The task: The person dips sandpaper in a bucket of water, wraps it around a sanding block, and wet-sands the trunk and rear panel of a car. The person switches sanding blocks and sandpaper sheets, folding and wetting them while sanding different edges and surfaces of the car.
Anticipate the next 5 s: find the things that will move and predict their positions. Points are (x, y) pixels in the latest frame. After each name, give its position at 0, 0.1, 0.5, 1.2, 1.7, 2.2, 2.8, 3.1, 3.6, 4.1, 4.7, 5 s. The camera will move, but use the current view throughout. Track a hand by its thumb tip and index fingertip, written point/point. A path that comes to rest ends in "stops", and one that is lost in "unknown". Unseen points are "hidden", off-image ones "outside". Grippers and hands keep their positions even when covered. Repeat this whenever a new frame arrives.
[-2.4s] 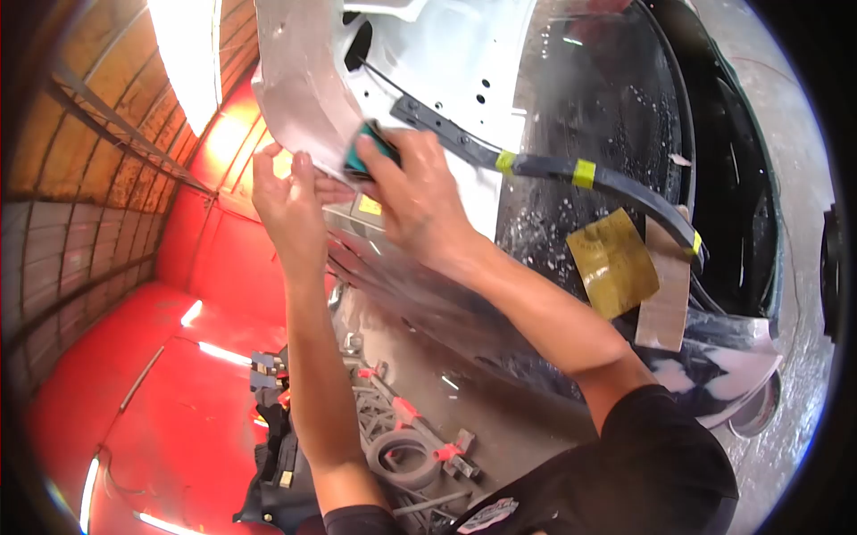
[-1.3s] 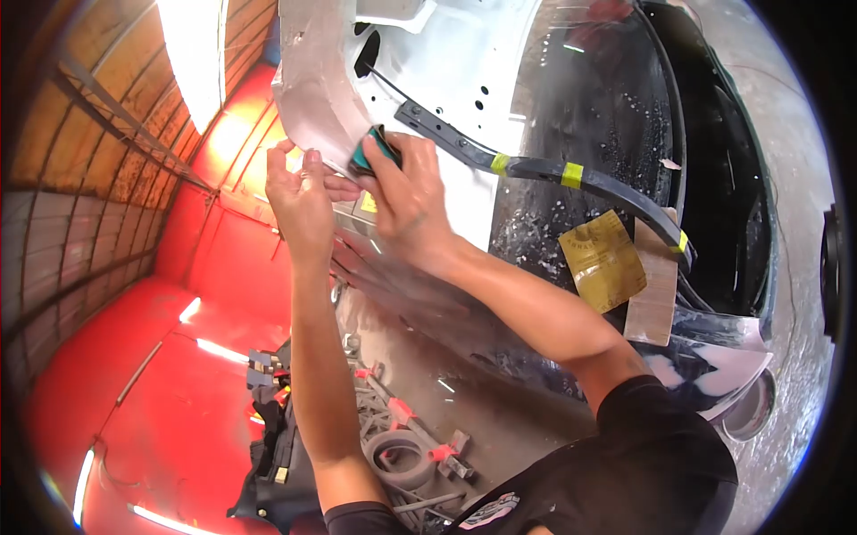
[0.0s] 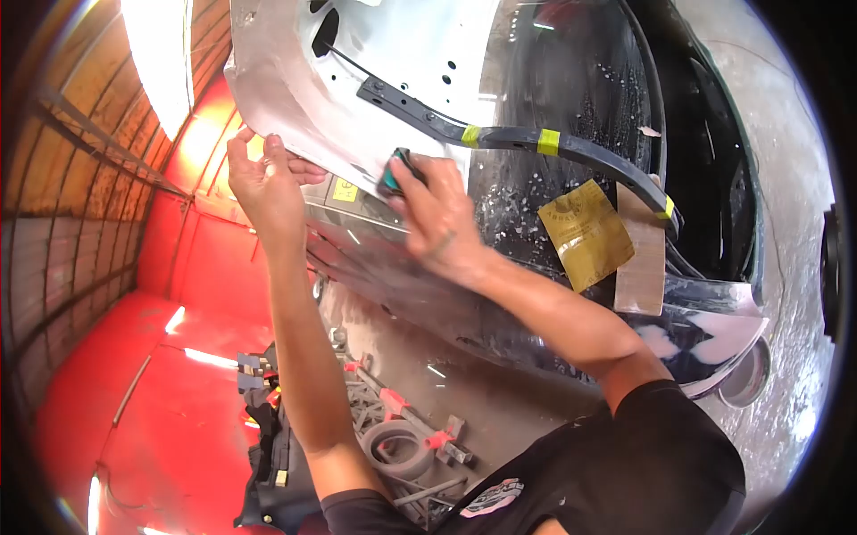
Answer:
teal sanding block wrapped in sandpaper: (399, 174) (333, 130) (397, 177) (343, 140) (296, 64) (299, 72) (289, 61) (286, 39) outside (285, 24) outside outside
left hand: (271, 132)/(267, 124) (274, 131)/(269, 121) (280, 130)/(271, 123) (276, 136)/(269, 130) (281, 133)/(269, 126) (277, 132)/(270, 126) (279, 136)/(268, 128) (273, 134)/(263, 130) (281, 132)/(271, 128) (273, 135)/(265, 134) (284, 145)/(272, 131) (286, 139)/(272, 125)
right hand: (383, 193)/(384, 165) (330, 164)/(330, 136) (387, 203)/(392, 174) (338, 167)/(335, 129) (278, 100)/(285, 59) (279, 105)/(301, 65) (262, 85)/(291, 47) (255, 68)/(287, 33) (253, 16)/outside (257, 53)/(270, 27) (249, 42)/(267, 15) (252, 10)/outside

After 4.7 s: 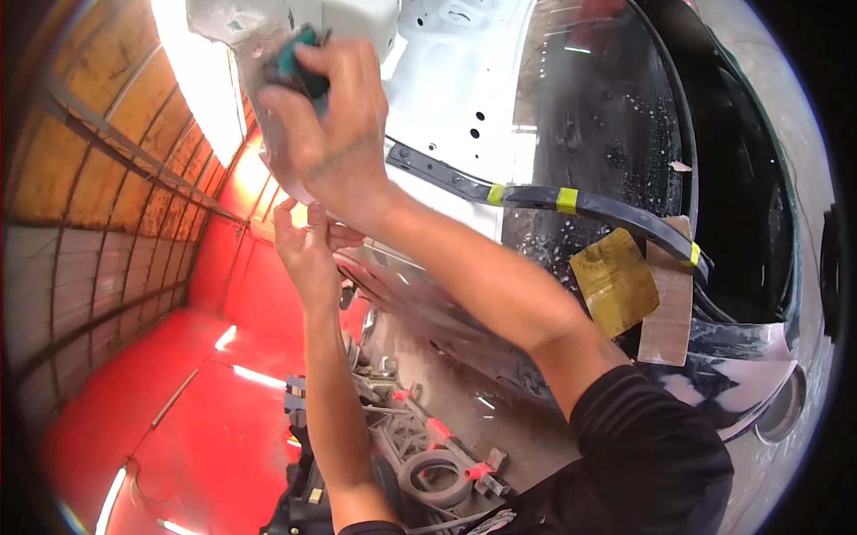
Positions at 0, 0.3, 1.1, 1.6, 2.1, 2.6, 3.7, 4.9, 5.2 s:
teal sanding block wrapped in sandpaper: (299, 63) (287, 38) (301, 106) (300, 94) (294, 72) (295, 78) (298, 52) (312, 130) (301, 77)
right hand: (274, 128)/(284, 106) (271, 100)/(288, 65) (282, 149)/(291, 131) (287, 140)/(283, 119) (276, 127)/(276, 99) (272, 116)/(293, 86) (278, 85)/(296, 59) (292, 150)/(314, 112) (290, 128)/(300, 113)

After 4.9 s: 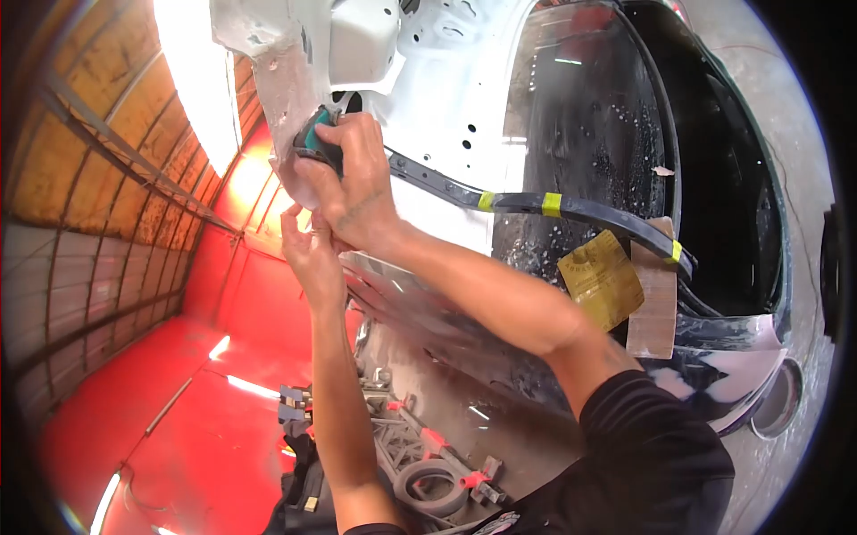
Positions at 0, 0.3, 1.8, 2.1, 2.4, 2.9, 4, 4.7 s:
teal sanding block wrapped in sandpaper: (320, 139) (312, 90) (424, 242) (450, 257) (443, 245) (389, 226) (496, 269) (410, 206)
left hand: (319, 206)/(311, 198) (321, 207)/(315, 202) (322, 206)/(318, 200) (322, 206)/(316, 200) (321, 206)/(317, 200) (318, 204)/(317, 200) (426, 240)/(392, 226) (356, 226)/(379, 233)
right hand: (301, 156)/(322, 123) (300, 136)/(310, 123) (424, 261)/(422, 236) (446, 272)/(445, 246) (443, 270)/(447, 238) (388, 250)/(387, 218) (486, 293)/(490, 261) (401, 248)/(394, 210)

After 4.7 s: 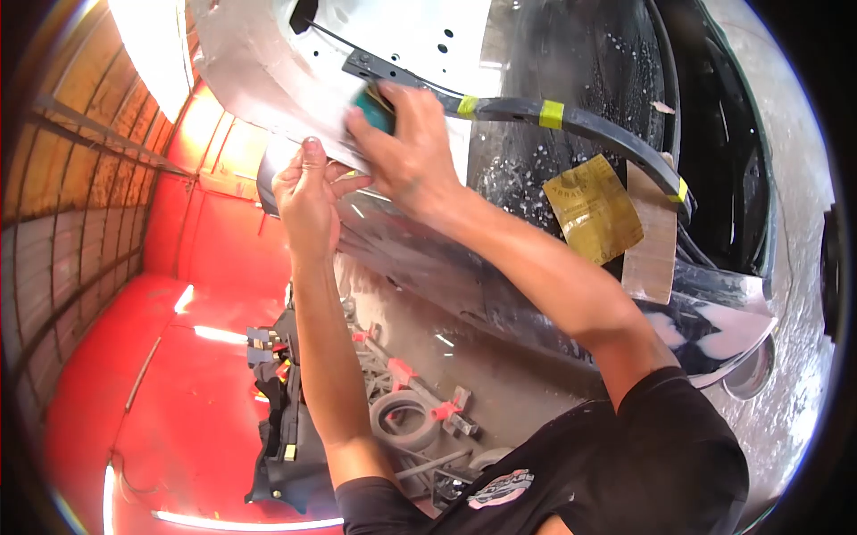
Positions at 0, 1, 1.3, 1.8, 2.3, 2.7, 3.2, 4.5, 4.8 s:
teal sanding block wrapped in sandpaper: (374, 110) (388, 122) (395, 129) (322, 83) (395, 130) (389, 125) (325, 82) (366, 108) (382, 119)
right hand: (362, 162)/(354, 113) (378, 164)/(373, 122) (379, 157)/(373, 121) (318, 136)/(308, 94) (389, 171)/(381, 133) (372, 158)/(367, 119) (324, 140)/(312, 93) (357, 158)/(348, 115) (379, 165)/(370, 124)

